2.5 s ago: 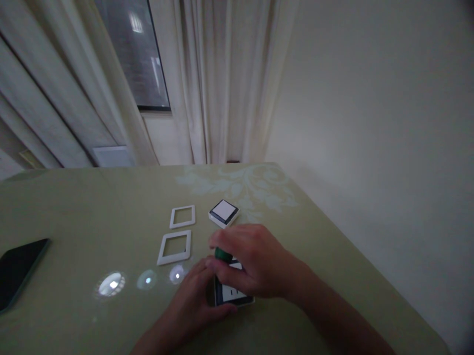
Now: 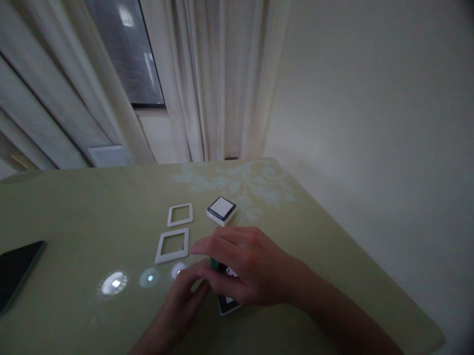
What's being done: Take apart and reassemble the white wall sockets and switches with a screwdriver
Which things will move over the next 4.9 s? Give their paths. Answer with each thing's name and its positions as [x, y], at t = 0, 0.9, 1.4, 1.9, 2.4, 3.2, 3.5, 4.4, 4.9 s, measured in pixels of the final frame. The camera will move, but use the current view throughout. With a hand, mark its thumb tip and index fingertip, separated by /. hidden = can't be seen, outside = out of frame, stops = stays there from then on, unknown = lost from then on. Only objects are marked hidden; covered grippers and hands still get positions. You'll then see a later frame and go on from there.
green-handled screwdriver: [217, 265] [221, 274] [218, 272] [223, 267] [212, 271] [212, 263] [217, 254] [268, 231] [269, 235]
white socket back box: [231, 304] hidden hidden hidden hidden [230, 304] [232, 306] [229, 320] [236, 299]
left hand: [209, 278]/[212, 272] [215, 282]/[215, 282] [217, 281]/[217, 276] [218, 282]/[215, 278] [220, 282]/[214, 284] [219, 278]/[218, 276] [217, 287]/[216, 269] [228, 307]/[243, 268] [219, 311]/[244, 274]
right hand: [202, 277]/[193, 258] [196, 294]/[185, 257] [197, 289]/[188, 257] [200, 280]/[190, 252] [194, 288]/[187, 256] [198, 277]/[189, 254] [209, 262]/[198, 240] [282, 204]/[278, 198] [284, 211]/[281, 213]

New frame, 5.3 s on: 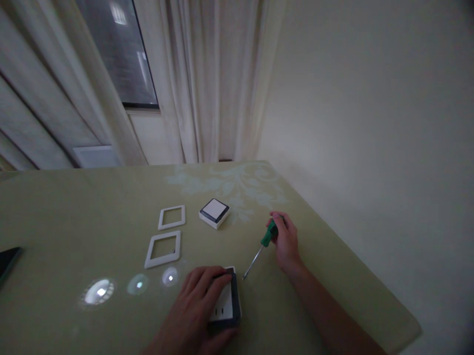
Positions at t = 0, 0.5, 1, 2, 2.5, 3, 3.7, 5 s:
white socket module with dark rim: [223, 300] [217, 294] [153, 247] [150, 239] hidden hidden [224, 291] [180, 244]
white socket back box: [228, 301] [228, 301] [228, 301] [228, 301] [228, 301] [228, 301] [228, 301] [185, 240]
white square cover frame: [163, 248] [163, 248] [163, 248] [163, 248] [163, 248] [163, 248] [163, 248] [147, 253]
left hand: [224, 321]/[234, 278] [226, 309]/[221, 265] [137, 239]/[158, 227] [130, 237]/[143, 227] unknown

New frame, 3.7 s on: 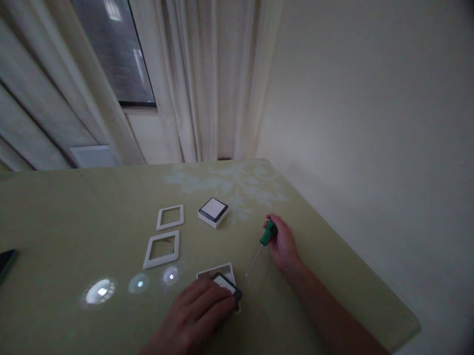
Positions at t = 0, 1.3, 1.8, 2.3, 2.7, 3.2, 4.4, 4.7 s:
green-handled screwdriver: [263, 245] [259, 239] [258, 236] [258, 233] [271, 245] [274, 237] [271, 253] [272, 266]
white socket module with dark rim: [223, 292] [179, 244] [153, 247] stops
white socket back box: [218, 281] [182, 238] [159, 242] stops
white square cover frame: [161, 249] [145, 253] [115, 256] stops
dark switch unit in white box: [213, 212] [213, 212] [213, 212] [214, 211] [230, 273] [228, 276] [223, 282] [225, 285]
white switch rocker: hidden hidden hidden hidden [234, 266] [233, 271] [228, 277] [228, 283]
white switch rocker: hidden hidden hidden hidden [222, 270] [221, 276] [216, 280] [219, 290]
left hand: [228, 313]/[240, 300] [183, 245]/[190, 228] [158, 248]/[165, 229] [220, 218]/[209, 201] [220, 283]/[226, 249] [214, 296]/[222, 254] [216, 300]/[226, 260] [232, 301]/[234, 262]
right hand: [271, 214]/[268, 218] [270, 212]/[267, 216] [269, 212]/[267, 217] [270, 211]/[269, 218] [275, 209]/[272, 220] [296, 208]/[292, 217] [288, 226]/[285, 234] [284, 251]/[282, 252]

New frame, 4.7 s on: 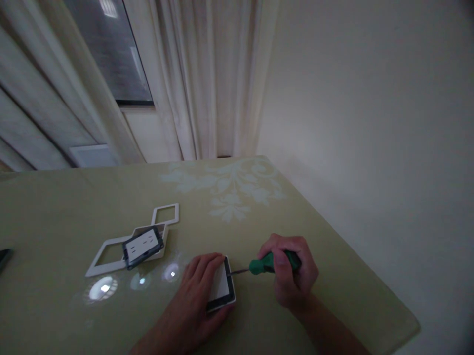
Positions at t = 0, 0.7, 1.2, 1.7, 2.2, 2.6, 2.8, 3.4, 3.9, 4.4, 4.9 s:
green-handled screwdriver: [262, 265] [267, 259] [259, 254] [253, 249] [256, 276] [255, 267] [261, 271] [254, 273] [260, 275] stops
dark switch unit in white box: [217, 284] [221, 288] [219, 288] [209, 280] [209, 283] [211, 282] [211, 282] [212, 283] [212, 282] [216, 288] [207, 290]
white switch rocker: [221, 282] [224, 287] [223, 287] [213, 280] [212, 283] [215, 282] [215, 282] [216, 283] [216, 283] [218, 287] [166, 291]
white switch rocker: [212, 289] hidden hidden hidden hidden hidden hidden hidden hidden hidden [200, 287]
left hand: [225, 300]/[227, 261] [231, 287]/[232, 269] [229, 284]/[232, 269] [220, 278]/[220, 264] [218, 279]/[222, 267] [219, 281]/[222, 269] [220, 282]/[222, 270] [221, 282]/[222, 269] [221, 282]/[222, 270] [228, 288]/[226, 270] [121, 294]/[190, 272]
right hand: [275, 251]/[273, 251] [288, 230]/[285, 237] [276, 222]/[275, 228] [268, 221]/[265, 231] [259, 285]/[266, 274] [256, 278]/[262, 267] [264, 280]/[265, 267] [257, 279]/[266, 270] [265, 282]/[266, 270] stops

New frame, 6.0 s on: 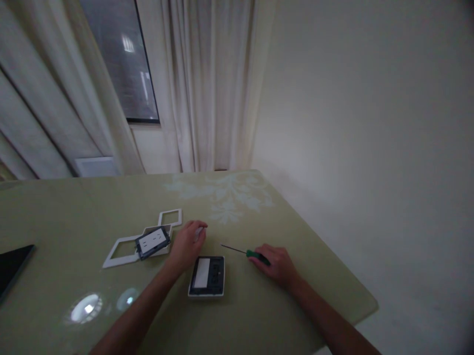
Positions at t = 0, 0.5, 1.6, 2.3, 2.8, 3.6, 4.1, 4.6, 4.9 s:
green-handled screwdriver: [249, 253] [249, 249] [234, 230] [237, 239] [239, 240] [240, 266] [236, 271] [242, 279] [240, 268]
dark switch unit in white box: [207, 277] [207, 277] [214, 272] [202, 284] [209, 289] [217, 292] [220, 293] stops
white switch rocker: [199, 232] [194, 219] stops
white switch rocker: [201, 273] [201, 273] [216, 261] [207, 273] [203, 276] [209, 293] [211, 298] stops
left hand: [205, 227]/[206, 227] [208, 241]/[208, 233] [200, 278]/[203, 248] [198, 320]/[207, 257] [199, 331]/[204, 261] [222, 310]/[222, 268] [228, 306]/[226, 269] [229, 305]/[226, 267] [231, 298]/[228, 271]
right hand: [251, 260]/[253, 256] [251, 254]/[253, 253] [235, 228]/[237, 233] [241, 226]/[244, 235] [243, 227]/[248, 233] [231, 261]/[245, 257] [229, 263]/[244, 263] [247, 290]/[248, 274] [244, 278]/[250, 265]

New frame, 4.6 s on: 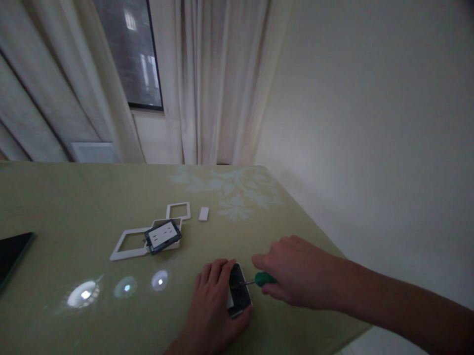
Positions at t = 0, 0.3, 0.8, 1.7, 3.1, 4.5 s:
green-handled screwdriver: [261, 279] [259, 268] [263, 275] [254, 215] [242, 216] [238, 224]
dark switch unit in white box: [235, 290] [235, 293] [235, 294] [224, 295] [215, 266] [215, 267]
white switch rocker: [230, 298] [231, 301] [229, 303] hidden [229, 209] [229, 209]
left hand: [242, 304]/[238, 265] [244, 296]/[240, 269] [241, 292]/[239, 272] [219, 237]/[218, 238] [213, 279]/[217, 244] [214, 280]/[218, 243]
right hand: [267, 291]/[267, 274] [263, 279]/[269, 266] [262, 287]/[280, 271] [255, 217]/[258, 230] [232, 209]/[239, 206] [229, 213]/[235, 212]

